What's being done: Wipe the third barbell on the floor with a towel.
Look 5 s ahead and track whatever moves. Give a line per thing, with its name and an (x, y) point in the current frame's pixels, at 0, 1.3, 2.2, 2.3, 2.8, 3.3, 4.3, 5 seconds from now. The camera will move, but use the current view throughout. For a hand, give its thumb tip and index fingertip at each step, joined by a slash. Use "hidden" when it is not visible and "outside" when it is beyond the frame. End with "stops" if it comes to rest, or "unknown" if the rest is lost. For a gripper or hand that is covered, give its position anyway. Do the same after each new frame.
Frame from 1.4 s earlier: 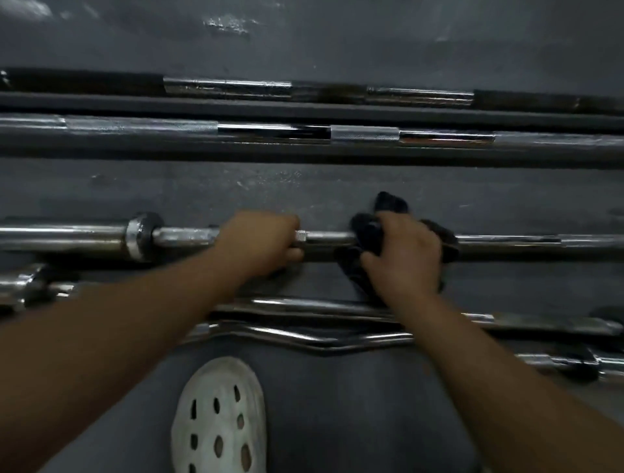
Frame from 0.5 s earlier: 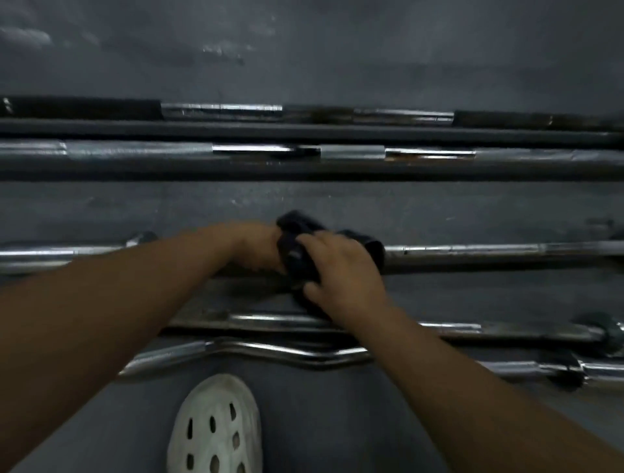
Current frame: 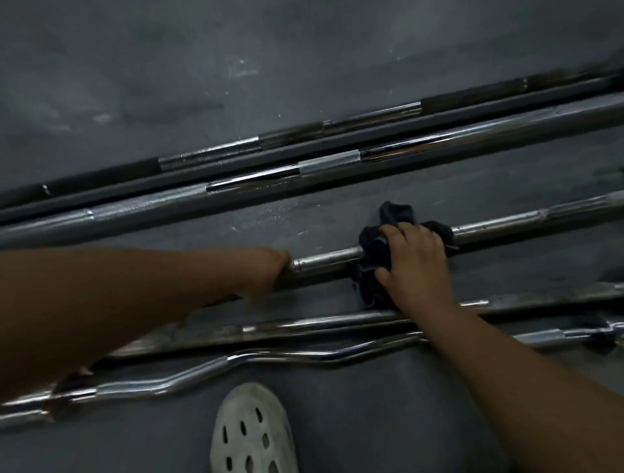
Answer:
dark towel: (390, 249) (393, 243) (373, 241) (338, 249) (340, 254) (376, 248) (366, 253) (340, 252)
left hand: (276, 280)/(283, 266) (296, 271)/(283, 265) (299, 267)/(289, 259) (299, 276)/(294, 270) (299, 274)/(299, 261) (307, 276)/(299, 264) (299, 276)/(291, 264) (302, 269)/(293, 259)
right hand: (379, 274)/(389, 230) (371, 263)/(385, 227) (351, 271)/(359, 233) (313, 283)/(308, 248) (345, 290)/(344, 241) (346, 286)/(349, 247) (364, 284)/(367, 237) (347, 287)/(343, 242)

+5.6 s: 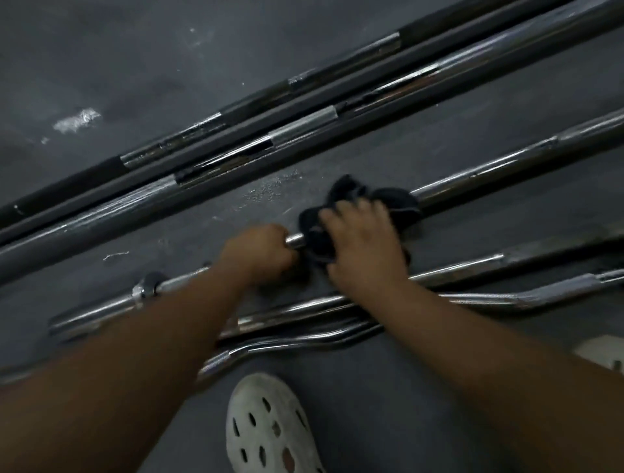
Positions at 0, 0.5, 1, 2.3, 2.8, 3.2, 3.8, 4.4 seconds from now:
dark towel: (349, 215) (301, 242) (308, 241) (315, 235) (338, 235) (340, 235) (325, 243) (387, 220)
short straight chrome barbell: (429, 192) (405, 201) (405, 205) (407, 198) (413, 196) (414, 192) (416, 197) (411, 197)
left hand: (299, 256)/(287, 251) (276, 291)/(260, 256) (274, 271)/(261, 256) (280, 263)/(275, 259) (279, 257)/(273, 248) (282, 252)/(276, 242) (289, 262)/(281, 260) (288, 261)/(278, 250)
right hand: (332, 264)/(330, 215) (306, 282)/(293, 233) (321, 271)/(303, 230) (327, 250)/(307, 221) (356, 250)/(332, 207) (365, 250)/(341, 205) (333, 246)/(322, 222) (412, 232)/(400, 188)

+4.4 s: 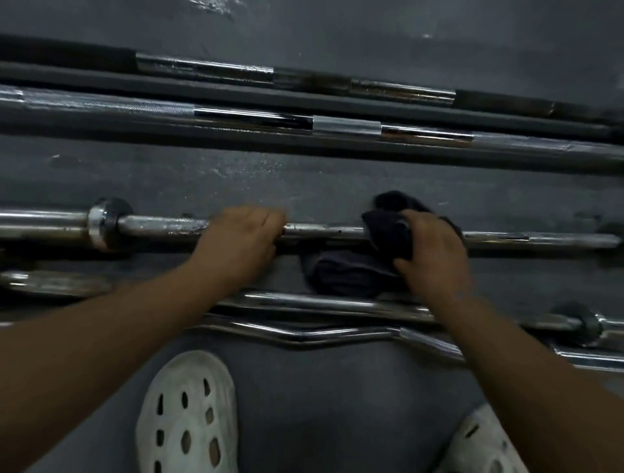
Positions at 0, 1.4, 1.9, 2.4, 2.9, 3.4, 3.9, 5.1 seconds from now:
dark towel: (382, 246) (308, 232) (335, 234) (329, 276) (259, 429) (169, 233) (223, 241) (189, 214)
short straight chrome barbell: (414, 235) (411, 232) (417, 232) (423, 245) (423, 245) (423, 245) (417, 234) (390, 227)
left hand: (278, 247)/(273, 232) (276, 245)/(272, 239) (270, 236)/(262, 220) (229, 292)/(242, 220) outside (38, 311)/(51, 230) (154, 264)/(163, 215) (122, 251)/(121, 168)
right hand: (400, 266)/(405, 222) (331, 272)/(309, 229) (334, 255)/(327, 197) (354, 307)/(342, 251) outside/(297, 387) (199, 279)/(198, 137) (209, 270)/(236, 202) (163, 229)/(167, 185)

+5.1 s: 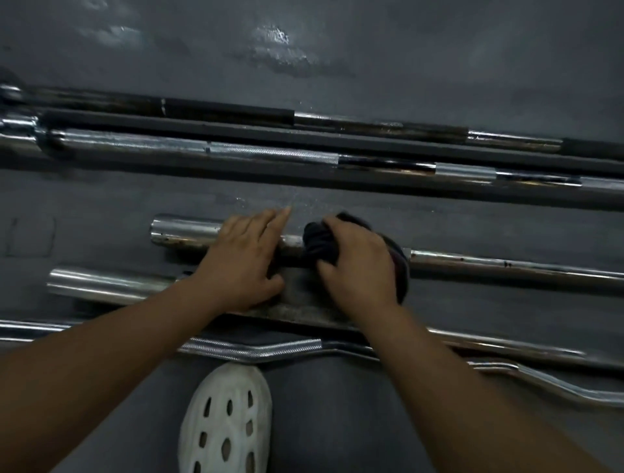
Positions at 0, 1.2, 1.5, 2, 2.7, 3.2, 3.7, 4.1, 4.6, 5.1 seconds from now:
dark towel: (341, 249) (317, 256) (306, 268) (383, 271) (303, 225) (297, 242) (324, 273) (313, 255) (362, 241) (349, 235)
short straight chrome barbell: (512, 265) (488, 258) (495, 269) (507, 274) (503, 247) (510, 262) (512, 278) (511, 256) (508, 244) (511, 242)
left hand: (281, 279)/(284, 208) (251, 256)/(264, 196) (249, 274)/(257, 216) (260, 268)/(261, 222) (275, 260)/(270, 199) (281, 281)/(278, 224) (270, 311)/(272, 245) (289, 248)/(281, 186) (278, 243)/(290, 183) (265, 242)/(275, 178)
right hand: (321, 261)/(322, 224) (328, 255)/(321, 225) (328, 275)/(309, 234) (421, 290)/(417, 254) (301, 248)/(301, 204) (300, 278)/(296, 237) (362, 277)/(348, 255) (334, 246)/(327, 222) (358, 242)/(360, 219) (383, 215)/(383, 189)

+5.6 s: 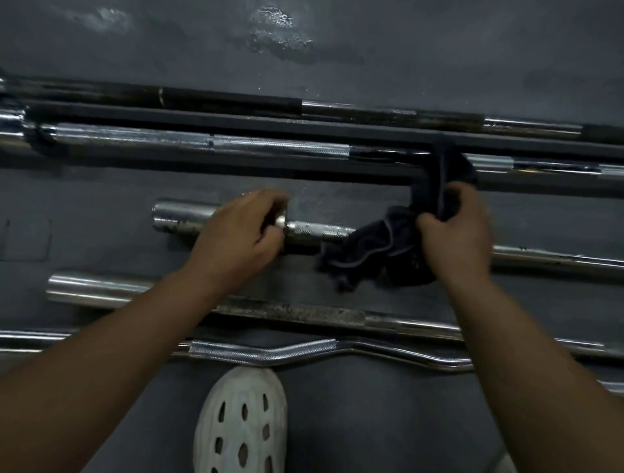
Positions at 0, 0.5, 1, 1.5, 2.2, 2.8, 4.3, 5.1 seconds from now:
dark towel: (405, 234) (293, 228) (314, 248) (317, 237) (403, 257) (372, 235) (477, 287) outside
short straight chrome barbell: (517, 254) (505, 268) (515, 261) (522, 243) (524, 263) (529, 245) (534, 274) (552, 287)
left hand: (273, 224)/(283, 194) (253, 231)/(259, 203) (261, 211)/(255, 216) (276, 182)/(267, 190) (297, 218)/(283, 202) (309, 234)/(300, 201) (358, 319)/(341, 253) (549, 464)/(551, 384)
right hand: (422, 215)/(440, 187) (280, 264)/(277, 225) (338, 249)/(324, 217) (322, 244)/(315, 207) (446, 249)/(453, 229) (353, 244)/(372, 186) (490, 299)/(486, 261) outside

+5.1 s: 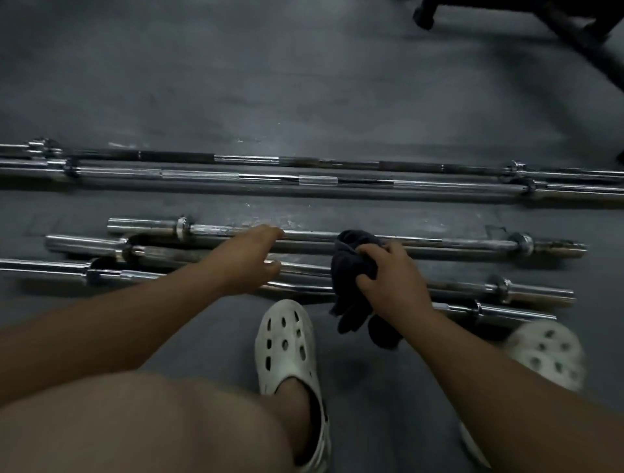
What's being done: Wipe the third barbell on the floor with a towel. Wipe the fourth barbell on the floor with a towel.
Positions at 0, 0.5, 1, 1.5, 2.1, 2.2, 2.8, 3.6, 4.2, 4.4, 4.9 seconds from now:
dark towel: (356, 278) (318, 239) (392, 239) (405, 231) (466, 239) (460, 236) (498, 242) outside outside outside outside
short straight chrome barbell: (356, 238) (356, 238) (359, 233) (356, 232) (354, 226) (348, 228) (377, 228) (410, 259) stops
left hand: (280, 264)/(283, 229) (296, 248)/(295, 227) (338, 250)/(329, 237) (350, 239)/(335, 236) (409, 245)/(407, 233) (416, 256)/(417, 237) (412, 248)/(411, 243) (597, 255)/(589, 193) outside outside (587, 187)/(583, 136)
right hand: (358, 276)/(359, 246) (322, 237)/(320, 216) (391, 241)/(390, 228) (402, 248)/(396, 224) (469, 248)/(473, 227) (452, 251)/(454, 231) (488, 249)/(496, 236) outside outside outside outside

